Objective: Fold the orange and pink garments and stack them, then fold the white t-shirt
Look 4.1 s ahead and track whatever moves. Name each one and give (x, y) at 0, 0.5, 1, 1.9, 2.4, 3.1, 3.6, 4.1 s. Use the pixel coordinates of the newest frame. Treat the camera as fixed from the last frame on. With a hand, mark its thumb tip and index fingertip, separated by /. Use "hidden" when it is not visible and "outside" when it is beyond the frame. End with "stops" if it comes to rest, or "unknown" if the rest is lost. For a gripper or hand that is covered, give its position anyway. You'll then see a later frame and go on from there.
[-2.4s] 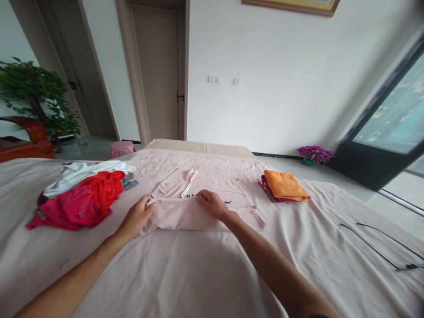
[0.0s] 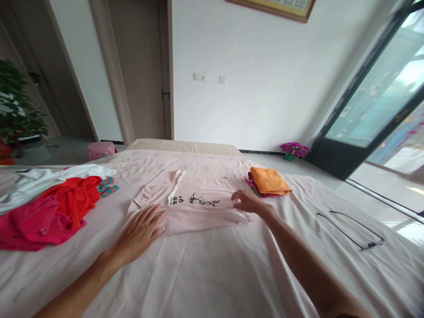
left hand: (161, 229)/(167, 212) (161, 229)/(167, 213) (161, 229)/(166, 212) (161, 229)/(166, 212) (161, 229)/(167, 213) (161, 228)/(167, 213) (158, 224)/(160, 209) (155, 220)/(154, 205)
right hand: (237, 204)/(234, 201) (237, 207)/(233, 204) (237, 200)/(232, 198) (224, 207)/(221, 205) (219, 208)/(219, 200) (226, 210)/(227, 197) stops

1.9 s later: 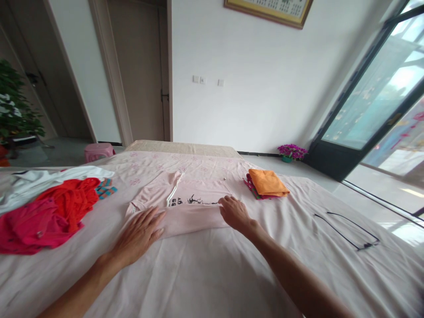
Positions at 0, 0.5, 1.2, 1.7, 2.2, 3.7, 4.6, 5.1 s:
left hand: (160, 231)/(165, 214) (159, 231)/(166, 215) (160, 231)/(166, 215) (156, 226)/(159, 211) (153, 222)/(153, 207) (154, 222)/(153, 208) (191, 191)/(188, 188) (193, 200)/(194, 195)
right hand: (223, 208)/(220, 206) (218, 210)/(217, 202) (225, 211)/(225, 199) stops

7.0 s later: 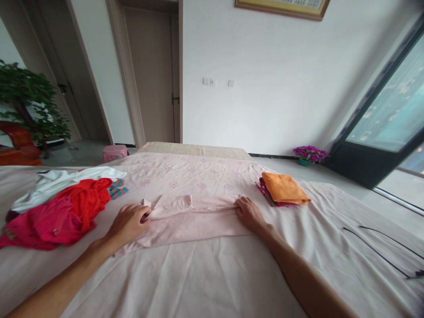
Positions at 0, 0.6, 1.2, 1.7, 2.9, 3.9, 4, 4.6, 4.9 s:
left hand: (146, 221)/(147, 220) (164, 205)/(163, 207) (163, 234)/(174, 225) (143, 220)/(152, 218) (151, 187)/(153, 182) (171, 231)/(179, 225) (177, 229)/(186, 223) (182, 216)/(185, 216) (181, 212)/(184, 219)
right hand: (241, 209)/(235, 207) (241, 209)/(236, 207) (240, 209)/(235, 207) (239, 210)/(231, 206) (199, 190)/(194, 190) (244, 206)/(239, 203) (244, 208)/(237, 206) (250, 201)/(244, 200) (250, 204)/(245, 205)

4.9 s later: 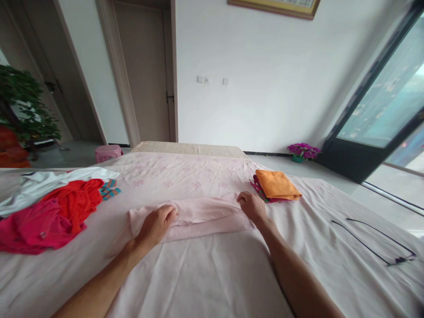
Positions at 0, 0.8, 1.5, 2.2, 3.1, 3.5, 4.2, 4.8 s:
left hand: (175, 211)/(177, 217) (143, 209)/(143, 201) (152, 225)/(152, 223) (135, 227)/(146, 218) (132, 220)/(143, 215) (130, 219)/(142, 217) (135, 208)/(142, 209) (153, 219)/(158, 211)
right hand: (243, 200)/(238, 202) (223, 208)/(222, 199) (235, 204)/(234, 196) (234, 203)/(233, 198) (234, 204)/(232, 200) stops

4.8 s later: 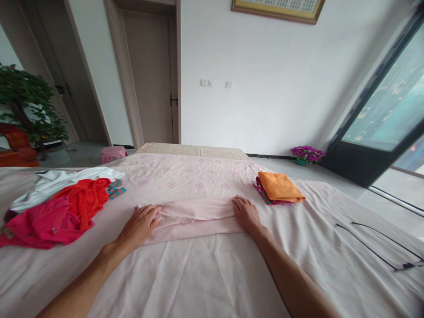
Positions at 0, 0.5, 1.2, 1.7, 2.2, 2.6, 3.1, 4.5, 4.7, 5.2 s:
pale pink t-shirt: (191, 218) (192, 218) (192, 218) (192, 218) (196, 219) (182, 219) (170, 220) stops
left hand: (157, 218)/(162, 211) (159, 221)/(160, 209) (159, 221)/(158, 207) (159, 221)/(158, 206) (161, 221)/(169, 210) (163, 217)/(170, 211) (157, 205)/(159, 201) (161, 215)/(162, 199) (162, 215)/(162, 198) (164, 212)/(163, 197)
right hand: (236, 205)/(232, 201) (236, 206)/(232, 201) (236, 206)/(232, 200) (240, 204)/(242, 199) (239, 206)/(242, 203) (208, 194)/(209, 191) (181, 199)/(181, 191) (201, 208)/(196, 204) (196, 215)/(191, 214) (181, 234)/(172, 232)

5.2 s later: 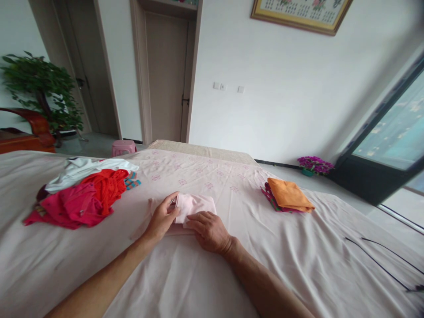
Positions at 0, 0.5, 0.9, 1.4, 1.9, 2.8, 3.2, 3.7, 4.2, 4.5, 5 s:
pale pink t-shirt: (185, 214) (186, 213) (189, 210) (192, 212) (191, 214) (191, 217) (189, 217) (199, 211) (191, 215) (186, 218) (174, 216)
left hand: (181, 207)/(178, 193) (180, 202)/(177, 190) (186, 203)/(184, 189) (192, 209)/(190, 192) (188, 214)/(190, 200) (190, 214)/(196, 200) (192, 223)/(193, 205) (197, 226)/(200, 209) (183, 195)/(191, 201) (178, 197)/(179, 201) (168, 192)/(168, 196)
right hand: (195, 230)/(187, 226) (178, 245)/(173, 227) (181, 235)/(180, 219) (196, 218)/(194, 200) (193, 232)/(188, 215) (199, 223)/(201, 203) (215, 207)/(218, 196) (222, 198)/(220, 197) (201, 204)/(199, 192) (203, 209)/(199, 198) (186, 223)/(185, 202)

